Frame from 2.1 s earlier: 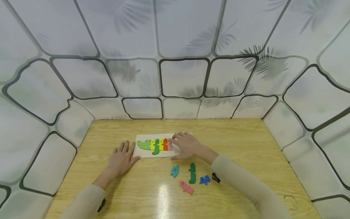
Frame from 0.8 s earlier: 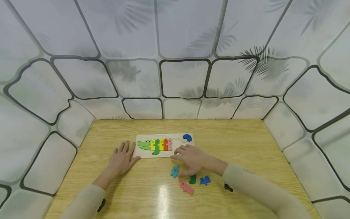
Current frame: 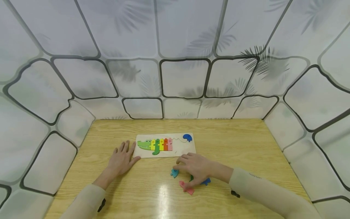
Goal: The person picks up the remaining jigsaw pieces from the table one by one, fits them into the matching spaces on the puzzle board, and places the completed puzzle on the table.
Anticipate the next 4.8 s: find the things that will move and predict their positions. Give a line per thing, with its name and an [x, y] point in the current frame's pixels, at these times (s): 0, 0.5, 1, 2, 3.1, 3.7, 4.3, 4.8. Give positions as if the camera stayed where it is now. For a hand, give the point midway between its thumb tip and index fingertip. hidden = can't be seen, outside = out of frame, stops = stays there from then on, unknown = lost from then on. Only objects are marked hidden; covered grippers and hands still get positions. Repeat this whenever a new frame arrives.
right hand: [177, 178] [179, 181] [181, 186] [183, 189] [184, 190] [185, 190] [182, 187] [180, 182]

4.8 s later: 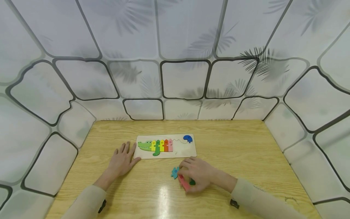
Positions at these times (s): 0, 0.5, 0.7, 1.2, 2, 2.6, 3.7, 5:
dark pink puzzle piece: [184, 183] [182, 175] [181, 173] [179, 166] [178, 155] [177, 150] [176, 146] [174, 145]
right hand: [180, 183] [179, 175] [178, 172] [177, 165] [176, 155] [176, 150] [174, 146] [173, 145]

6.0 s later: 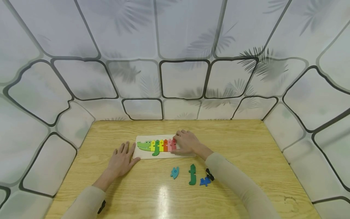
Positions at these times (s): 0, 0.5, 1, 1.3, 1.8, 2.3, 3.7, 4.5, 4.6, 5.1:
right hand: [172, 145] [172, 146] [172, 146] [172, 146] [172, 146] [171, 145] [176, 152] [182, 160] [183, 161] [186, 168]

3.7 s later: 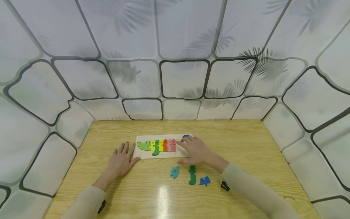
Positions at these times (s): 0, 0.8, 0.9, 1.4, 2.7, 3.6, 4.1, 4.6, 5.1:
right hand: [176, 152] [182, 159] [183, 161] [186, 168] [190, 173] [191, 173] [191, 172] [191, 171] [190, 169]

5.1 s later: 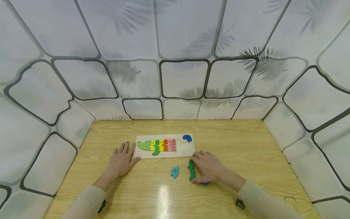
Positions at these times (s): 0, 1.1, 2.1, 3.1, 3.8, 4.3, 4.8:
dark green puzzle piece: [192, 170] [190, 165] [186, 156] [181, 152] [180, 149] stops
right hand: [190, 169] [187, 163] [185, 155] [180, 151] [178, 148] stops

